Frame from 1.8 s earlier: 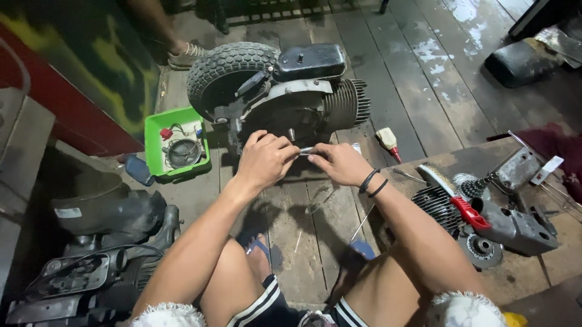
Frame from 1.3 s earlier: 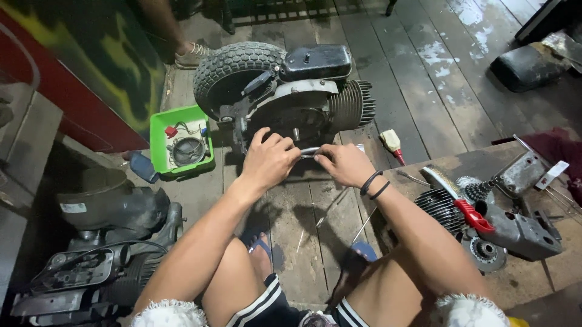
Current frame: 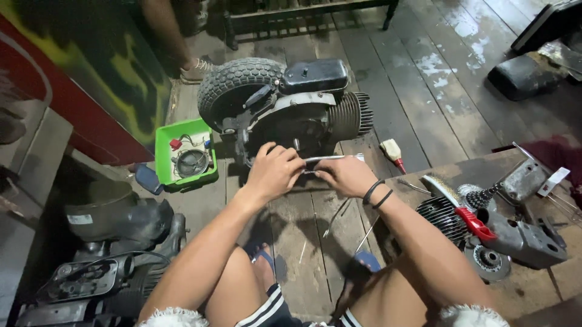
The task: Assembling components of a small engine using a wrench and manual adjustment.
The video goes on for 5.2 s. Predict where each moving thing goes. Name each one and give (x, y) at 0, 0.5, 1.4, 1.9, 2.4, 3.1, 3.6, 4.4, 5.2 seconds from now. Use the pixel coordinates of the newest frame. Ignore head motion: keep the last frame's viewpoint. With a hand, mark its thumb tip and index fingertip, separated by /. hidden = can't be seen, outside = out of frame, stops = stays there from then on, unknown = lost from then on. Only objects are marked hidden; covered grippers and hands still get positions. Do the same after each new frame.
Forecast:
thin bent metal wire: (346, 200) (350, 206) (351, 199) (351, 202) (349, 195) (336, 186) (346, 198) (351, 203) (339, 202)
left hand: (299, 170)/(297, 166) (298, 182)/(300, 178) (301, 175)/(304, 171) (298, 180)/(305, 176) (304, 172)/(307, 157) (301, 170)/(303, 163) (299, 147)/(300, 152) (307, 182)/(306, 181) (305, 164)/(300, 163)
right hand: (319, 173)/(323, 174) (320, 179)/(324, 181) (324, 169)/(326, 172) (324, 172)/(323, 172) (325, 162)/(325, 163) (332, 168)/(324, 161) (331, 164)/(324, 160) (329, 174)/(324, 169) (320, 167)/(316, 169)

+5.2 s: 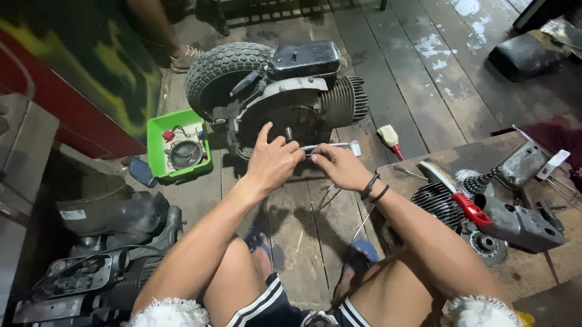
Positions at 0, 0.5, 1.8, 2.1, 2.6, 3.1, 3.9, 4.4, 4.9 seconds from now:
left hand: (301, 155)/(295, 154) (300, 146)/(301, 145) (298, 160)/(293, 155) (299, 158)/(292, 156) (300, 156)/(293, 156) (298, 156)/(293, 154) (304, 161)/(298, 161) (296, 150)/(294, 153) (308, 156)/(308, 144)
right hand: (317, 158)/(313, 160) (319, 153)/(316, 162) (320, 161)/(319, 170) (320, 161)/(318, 168) (319, 159)/(316, 165) (320, 157)/(314, 162) (318, 163)/(317, 168) (313, 153)/(309, 155) (322, 155)/(321, 156)

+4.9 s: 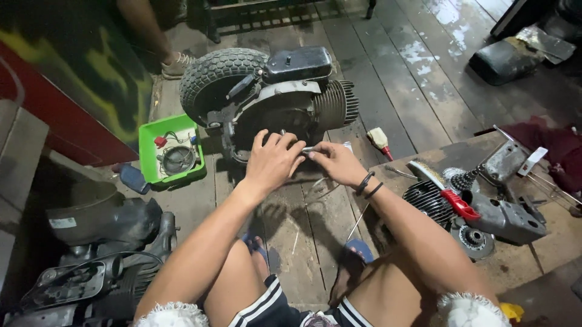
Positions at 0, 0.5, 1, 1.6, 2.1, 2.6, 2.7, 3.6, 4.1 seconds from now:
thin bent metal wire: (335, 187) (368, 179) (379, 179) (382, 180) (373, 177) (352, 170) (350, 167) (357, 161) (352, 164)
left hand: (300, 157)/(299, 145) (279, 159)/(281, 155) (285, 163)/(276, 163) (276, 185)/(276, 169) (279, 179)/(279, 164) (276, 177)/(276, 161) stops
right hand: (314, 155)/(312, 157) (346, 139)/(347, 143) (360, 134)/(360, 137) (366, 129)/(375, 139) (356, 123)/(360, 120) (351, 124)/(355, 126) (349, 121)/(352, 124) (353, 117)/(353, 118) (347, 119)/(353, 120)

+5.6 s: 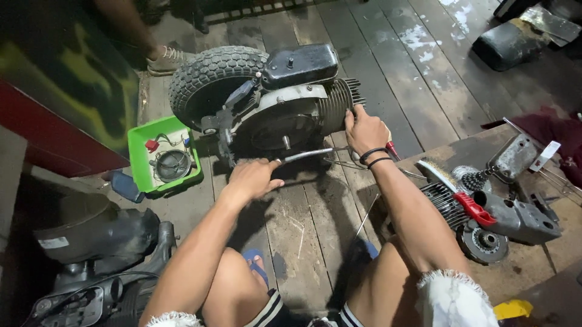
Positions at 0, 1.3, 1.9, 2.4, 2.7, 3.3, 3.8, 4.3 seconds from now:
thin bent metal wire: (356, 165) (351, 167) (352, 169) (355, 161) (358, 169) (368, 175) (361, 171) (355, 169)

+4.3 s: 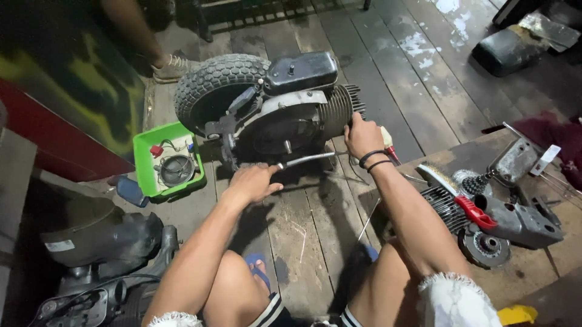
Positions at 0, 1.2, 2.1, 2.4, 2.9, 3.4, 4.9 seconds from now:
right hand: (348, 127)/(357, 126) (349, 130)/(356, 128) (345, 135)/(351, 137) (349, 129)/(351, 136) (354, 125)/(355, 130) (352, 125)/(355, 130) (347, 131)/(349, 135)

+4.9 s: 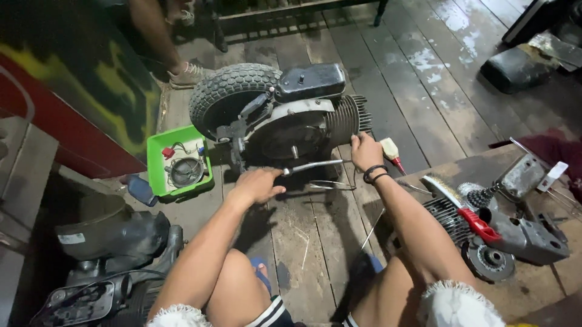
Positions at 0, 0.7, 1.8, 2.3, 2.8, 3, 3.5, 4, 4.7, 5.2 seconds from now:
thin bent metal wire: (354, 180) (359, 178) (343, 195) (355, 194) (355, 196) (358, 194) (355, 185) (364, 156) (366, 164) (358, 161)
left hand: (281, 188)/(280, 173) (279, 186)/(277, 171) (277, 185)/(274, 170) (270, 187)/(266, 172) (269, 188)/(264, 173) stops
right hand: (353, 137)/(356, 142) (356, 133)/(354, 137) (349, 143)/(353, 145) (349, 149)/(350, 153) (352, 146)/(353, 151) (352, 144)/(353, 149) (351, 144)/(352, 150) (371, 111)/(364, 121) (365, 117)/(368, 121) (361, 115)/(368, 118)

